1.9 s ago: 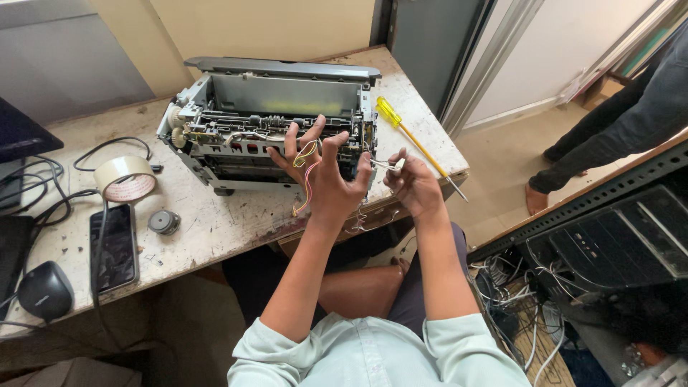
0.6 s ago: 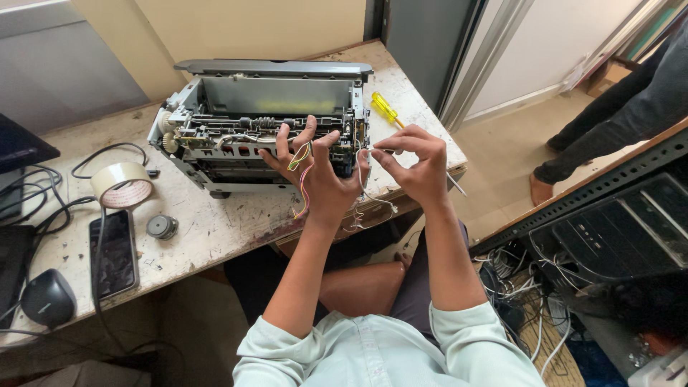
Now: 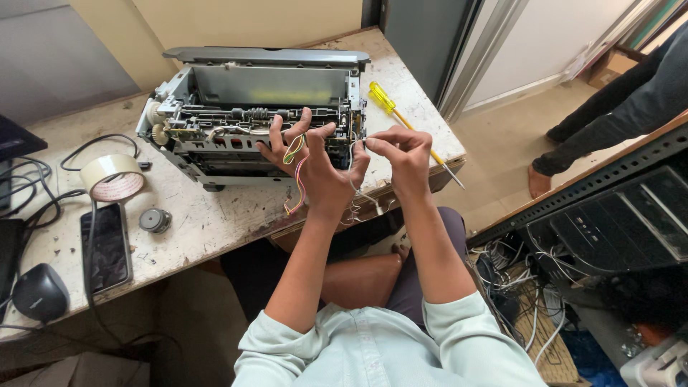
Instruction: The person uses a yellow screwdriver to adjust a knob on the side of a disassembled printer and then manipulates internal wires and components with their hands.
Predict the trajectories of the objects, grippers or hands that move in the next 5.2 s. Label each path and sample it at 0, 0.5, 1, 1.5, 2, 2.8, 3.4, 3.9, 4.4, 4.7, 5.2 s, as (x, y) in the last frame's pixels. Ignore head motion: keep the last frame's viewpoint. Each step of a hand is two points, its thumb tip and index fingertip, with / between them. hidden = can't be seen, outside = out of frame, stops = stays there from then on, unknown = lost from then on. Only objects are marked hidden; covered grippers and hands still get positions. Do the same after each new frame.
left hand: (359, 147)/(332, 132) (353, 148)/(328, 134) (350, 148)/(309, 134) (340, 161)/(333, 130) (331, 163)/(329, 129) (322, 174)/(319, 155) (335, 217)/(331, 206) (363, 229)/(361, 217) (355, 243)/(350, 228) (323, 179)/(319, 173) (323, 175)/(326, 159)
right hand: (371, 144)/(371, 139) (371, 145)/(369, 142) (367, 148)/(370, 147) (378, 157)/(378, 145) (368, 148)/(365, 140) (387, 171)/(379, 172) (361, 183)/(365, 183) (343, 177)/(353, 166) (347, 174)/(345, 161) (349, 175)/(343, 161) (338, 163)/(339, 150)

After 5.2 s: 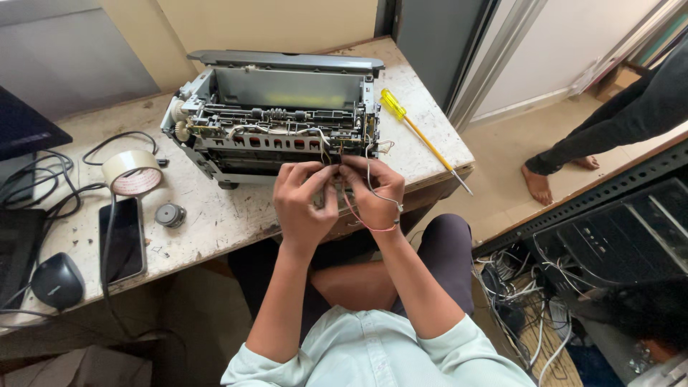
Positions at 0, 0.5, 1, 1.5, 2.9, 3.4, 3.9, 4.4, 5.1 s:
left hand: (330, 178)/(332, 163) (339, 152)/(341, 122) (345, 143)/(348, 112) (349, 140)/(347, 112) (355, 139)/(344, 117) (355, 139)/(345, 117) (336, 141)/(346, 113) (338, 139)/(337, 113) (341, 142)/(338, 118)
right hand: (344, 168)/(345, 155) (353, 167)/(350, 154) (362, 156)/(362, 143) (366, 172)/(355, 148) (377, 151)/(375, 140) (381, 159)/(375, 144) (376, 179)/(377, 173) (345, 159)/(350, 144) (355, 140)/(362, 145)

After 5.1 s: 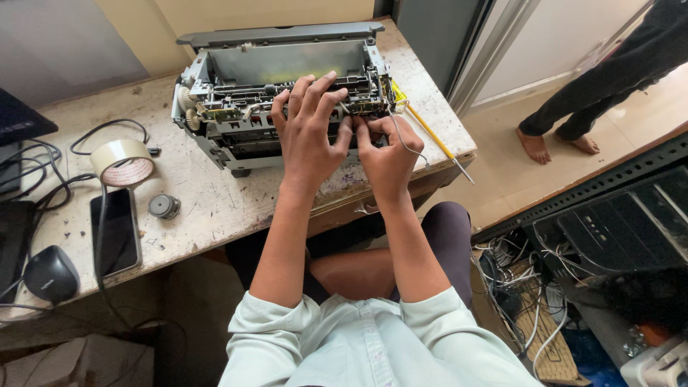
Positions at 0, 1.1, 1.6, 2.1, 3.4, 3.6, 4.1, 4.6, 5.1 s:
left hand: (345, 121)/(343, 95) (352, 122)/(343, 97) (366, 117)/(344, 102) (377, 119)/(343, 99) (378, 119)/(342, 98) (377, 119)/(342, 99) (365, 127)/(346, 97) (346, 140)/(348, 94) (355, 139)/(348, 93)
right hand: (361, 120)/(368, 124) (373, 114)/(380, 116) (379, 130)/(391, 134) (385, 139)/(393, 129) (391, 118)/(390, 123) (389, 121)/(390, 128) (395, 112)/(400, 114) (388, 167)/(393, 155) (366, 163)/(366, 154)

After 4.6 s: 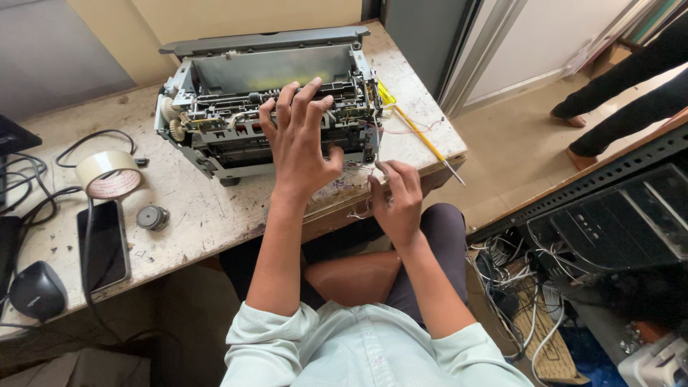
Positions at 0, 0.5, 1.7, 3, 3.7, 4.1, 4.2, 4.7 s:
left hand: (331, 148)/(330, 103) (340, 147)/(330, 102) (348, 130)/(329, 106) (368, 121)/(324, 109) (360, 119)/(325, 109) (360, 126)/(326, 108) (359, 125)/(326, 107) (370, 155)/(360, 161)
right hand: (376, 174)/(379, 161) (353, 171)/(353, 161) (363, 122)/(367, 121) (373, 134)/(381, 136) (373, 123)/(379, 123) (376, 118)/(384, 120) (378, 119)/(386, 122) (381, 117)/(389, 123)

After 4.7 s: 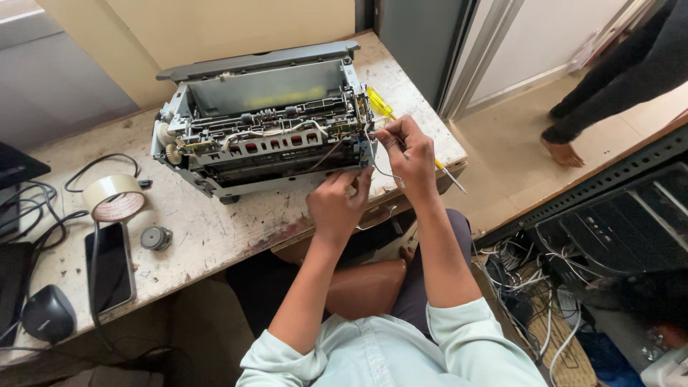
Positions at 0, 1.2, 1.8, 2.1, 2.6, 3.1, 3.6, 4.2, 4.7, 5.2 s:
left hand: (368, 168)/(358, 174) (413, 180)/(401, 180) (355, 139)/(342, 96) (353, 138)/(344, 98) (360, 139)/(344, 105) (370, 138)/(344, 118) (339, 176)/(314, 155) (339, 177)/(315, 150) (349, 181)/(355, 175) (340, 198)/(344, 188)
right hand: (378, 130)/(386, 136) (378, 131)/(385, 133) (376, 133)/(381, 128) (380, 132)/(385, 126) (379, 129)/(378, 120) (383, 144)/(384, 137) (352, 184)/(352, 179) (351, 176)/(359, 162) (357, 176)/(355, 173) (356, 169)/(355, 159)

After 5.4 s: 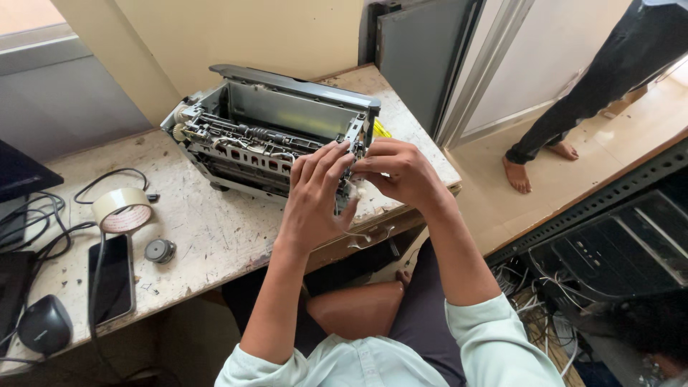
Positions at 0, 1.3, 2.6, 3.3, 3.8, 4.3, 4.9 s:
left hand: (354, 192)/(348, 154) (356, 169)/(344, 163) (355, 163)/(343, 155) stops
right hand: (362, 175)/(354, 167) (360, 166)/(362, 161) (366, 138)/(365, 129) (365, 133)/(367, 129) (367, 132)/(370, 135) (370, 137)/(371, 135) (375, 143)/(371, 144)

